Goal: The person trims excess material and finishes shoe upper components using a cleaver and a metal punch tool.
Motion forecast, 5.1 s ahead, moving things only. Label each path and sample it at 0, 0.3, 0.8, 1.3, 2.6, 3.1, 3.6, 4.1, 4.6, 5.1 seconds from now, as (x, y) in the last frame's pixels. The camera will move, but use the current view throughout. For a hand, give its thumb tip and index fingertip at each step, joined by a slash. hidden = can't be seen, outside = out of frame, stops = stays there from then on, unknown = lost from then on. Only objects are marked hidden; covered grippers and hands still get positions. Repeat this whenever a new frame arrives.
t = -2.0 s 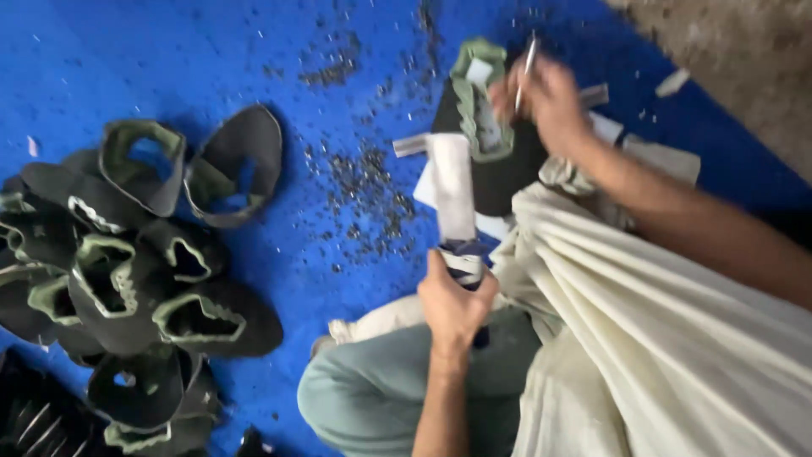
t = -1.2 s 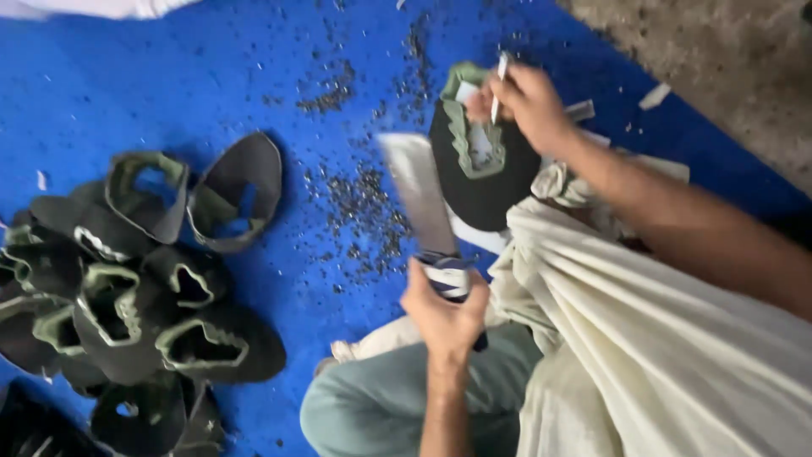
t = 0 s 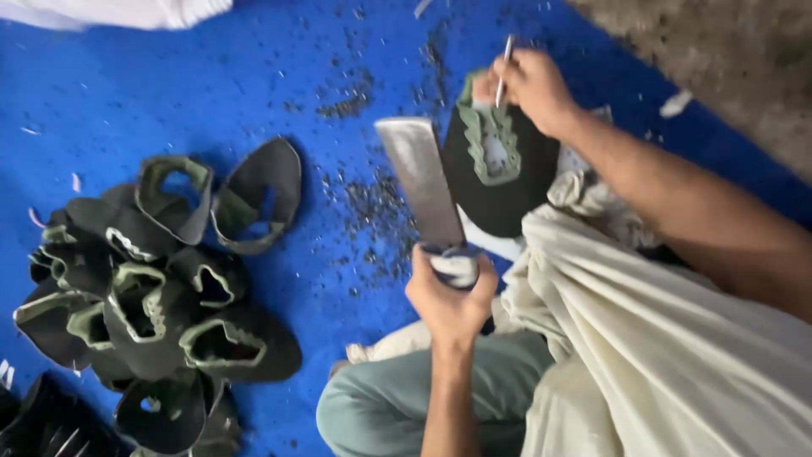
cleaver with cloth-wrapped handle: (438, 228) (399, 349) (400, 269) (462, 242) (353, 250) (409, 236) (452, 230) (481, 329) stops
metal punch: (504, 70) (483, 94) (467, 139) hidden (472, 92) (474, 72) (483, 91) (655, 60) outside (530, 227)
black and green shoe upper: (500, 155) (500, 155) (500, 155) (500, 155) (500, 155) (500, 155) (500, 155) (500, 155) (256, 124) (236, 221)
black and green shoe upper: hidden hidden hidden hidden hidden hidden hidden hidden outside (448, 197)
left hand: (486, 257)/(456, 254) (478, 236)/(437, 245) (463, 298)/(433, 297) (482, 280)/(456, 272) (471, 275)/(419, 269) (465, 264)/(436, 263) (485, 264)/(455, 253) (450, 236)/(421, 223) (379, 187)/(374, 184) (420, 220)/(415, 221)
right hand: (499, 57)/(493, 71) (478, 101)/(470, 93) (467, 138)/(461, 144) (468, 174)/(458, 171) (466, 90)/(461, 101) (470, 67)/(464, 80) (482, 89)/(476, 86) (669, 43)/(643, 46) outside (525, 247)/(512, 226)

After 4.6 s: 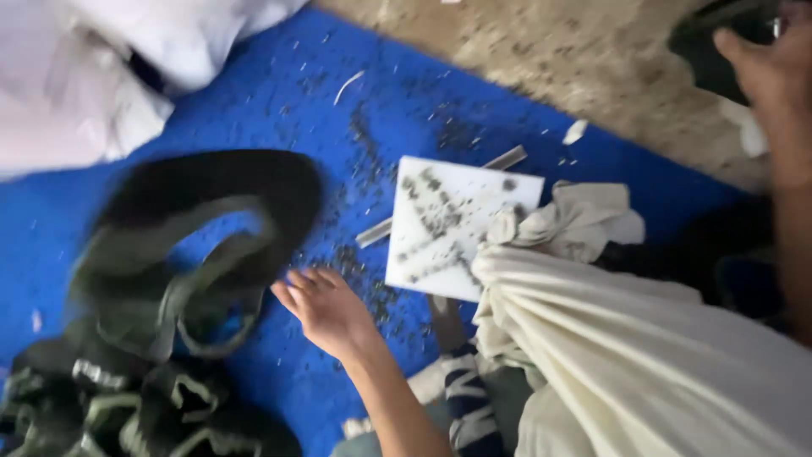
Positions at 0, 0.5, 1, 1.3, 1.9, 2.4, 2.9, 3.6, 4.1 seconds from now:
cleaver with cloth-wrapped handle: (459, 368) (459, 368) (459, 368) (459, 368) (459, 368) (451, 367) outside outside outside
metal punch: (777, 28) (479, 266) (463, 229) (454, 208) (437, 170) (431, 196) (436, 217) (427, 191) (427, 165)
black and green shoe upper: (190, 241) (166, 359) outside stops
black and green shoe upper: (723, 51) (394, 259) (362, 104) (430, 210) stops
left hand: (333, 261)/(328, 258) (377, 283)/(374, 284) (333, 160)/(328, 140) (423, 280)/(424, 250) (466, 324)/(454, 295) (480, 384)/(427, 342) (447, 347)/(399, 344) (437, 355)/(390, 355) (434, 335)/(389, 341)
right hand: (746, 45)/(765, 26) (479, 286)/(463, 269) unknown

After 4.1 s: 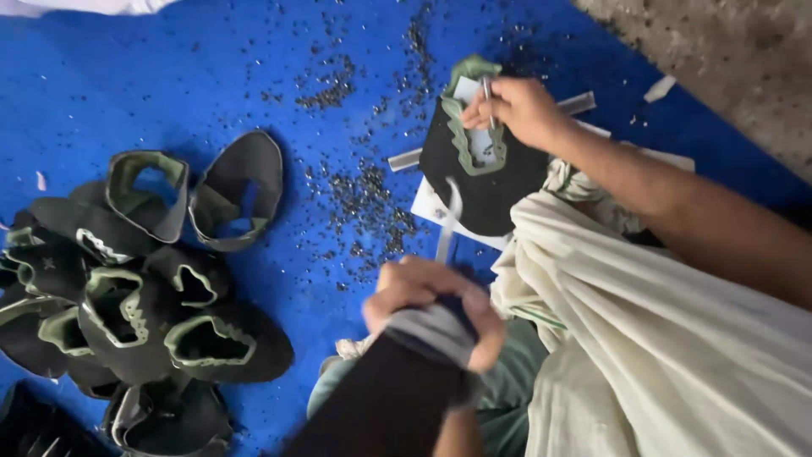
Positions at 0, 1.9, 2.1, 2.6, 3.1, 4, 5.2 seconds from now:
cleaver with cloth-wrapped handle: (393, 387) (271, 366) (376, 413) (349, 403) (305, 404) (412, 220) (467, 324)
metal punch: (488, 102) (455, 146) (450, 138) (456, 123) (451, 103) (454, 68) (545, 82)
left hand: (481, 275)/(430, 271) (453, 332)/(407, 322) (452, 326)/(421, 323) (448, 277)/(402, 273) (428, 312)/(370, 315) (459, 253)/(434, 246) (441, 164)/(409, 156)
right hand: (481, 103)/(474, 110) (450, 157)/(444, 161) (450, 154)/(445, 154) (449, 126)/(445, 129) (444, 104)/(438, 111) (446, 63)/(441, 75) (540, 81)/(530, 73)

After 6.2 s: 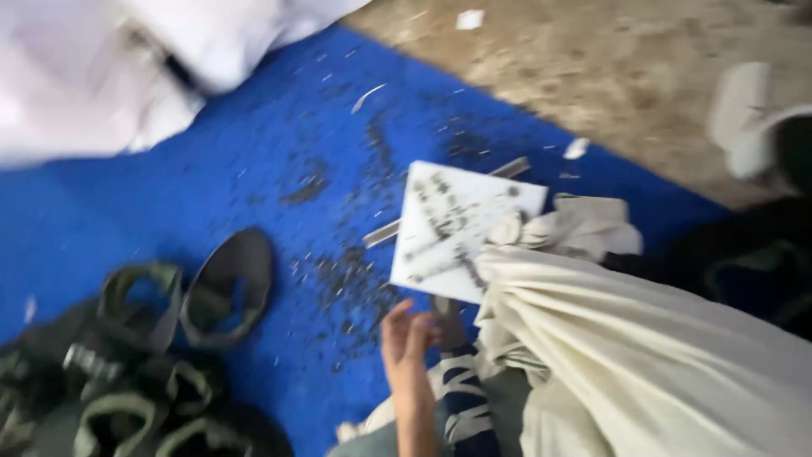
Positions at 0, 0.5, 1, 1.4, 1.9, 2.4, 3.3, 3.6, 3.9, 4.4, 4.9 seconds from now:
cleaver with cloth-wrapped handle: (459, 374) (459, 374) (459, 374) (459, 374) (459, 374) (459, 374) (443, 382) outside (438, 301) (414, 417) outside
metal punch: (472, 197) (462, 225) (466, 140) (494, 234) (462, 187) (486, 232) (445, 212) (451, 224) (457, 199) (446, 218) (439, 191)
black and green shoe upper: (253, 333) (108, 422) stops
black and green shoe upper: hidden (426, 265) (406, 171) (440, 220) (424, 194) (434, 208) (439, 218) stops
left hand: (418, 320)/(410, 304) (418, 283)/(371, 255) (374, 190)/(363, 183) (423, 280)/(433, 257) (412, 270)/(421, 230) (449, 291)/(455, 250) (475, 404)/(424, 366) (480, 388)/(405, 349) (476, 334)/(448, 322) (459, 332)/(426, 329) (442, 349)/(417, 355)

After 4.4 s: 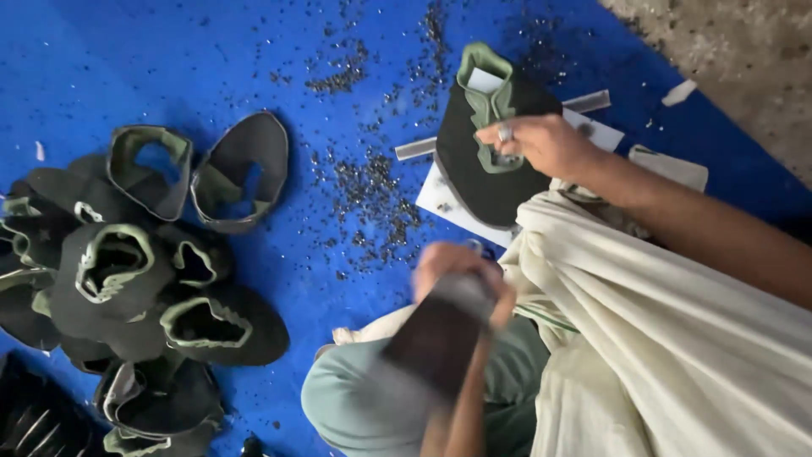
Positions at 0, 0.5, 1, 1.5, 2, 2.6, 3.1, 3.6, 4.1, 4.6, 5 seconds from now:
cleaver with cloth-wrapped handle: (431, 343) (388, 382) (366, 365) (369, 202) (441, 217) (410, 367) (404, 385) (400, 379) (367, 382) (298, 278) (448, 200)
metal punch: (504, 133) (504, 98) (502, 69) (498, 52) (528, 30) (470, 142) (475, 119) (477, 101) (476, 82) (476, 58) (485, 70)
left hand: (497, 266)/(460, 254) (475, 280)/(446, 280) (485, 262)/(427, 260) (481, 251)/(436, 243) (484, 248)/(451, 239) (476, 284)/(444, 281) (466, 307)/(414, 306) (470, 286)/(422, 283) (460, 286)/(403, 283) (460, 273)/(413, 269) (484, 236)/(456, 222)
right hand: (503, 145)/(488, 136) (498, 108)/(494, 112) (491, 71)/(490, 74) (489, 52)/(483, 59) (539, 3)/(524, 12) (472, 153)/(460, 148) (470, 127)/(468, 131) (473, 105)/(469, 112) (466, 82)/(462, 89) (469, 55)/(462, 59) (471, 81)/(464, 76)

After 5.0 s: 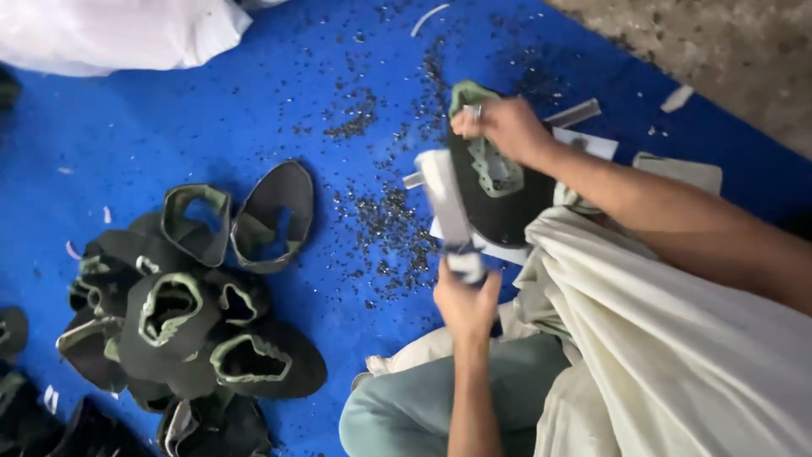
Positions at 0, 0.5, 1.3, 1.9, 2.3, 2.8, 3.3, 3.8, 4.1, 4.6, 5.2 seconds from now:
cleaver with cloth-wrapped handle: (454, 235) (502, 338) (502, 338) (502, 338) (502, 338) (502, 338) (502, 338) (502, 338) (502, 338) (502, 338) (496, 312)
metal punch: (476, 114) (590, 88) outside (703, 182) (506, 223) (554, 172) hidden hidden hidden (538, 202) (493, 139)
black and green shoe upper: hidden hidden outside (733, 180) (476, 200) (507, 219) (480, 125) (491, 143) (471, 110) (488, 154) (491, 152)
left hand: (492, 265)/(465, 254) (473, 254)/(434, 239) (388, 233)/(399, 226) (484, 239)/(487, 230) (467, 225)/(439, 203) (468, 216)/(459, 200) (441, 172)/(451, 149) (479, 200)/(484, 169) (457, 176)/(464, 152) (512, 240)/(500, 207) (523, 334)/(470, 289)
right hand: (464, 126)/(457, 122) (572, 104)/(560, 93) outside unknown

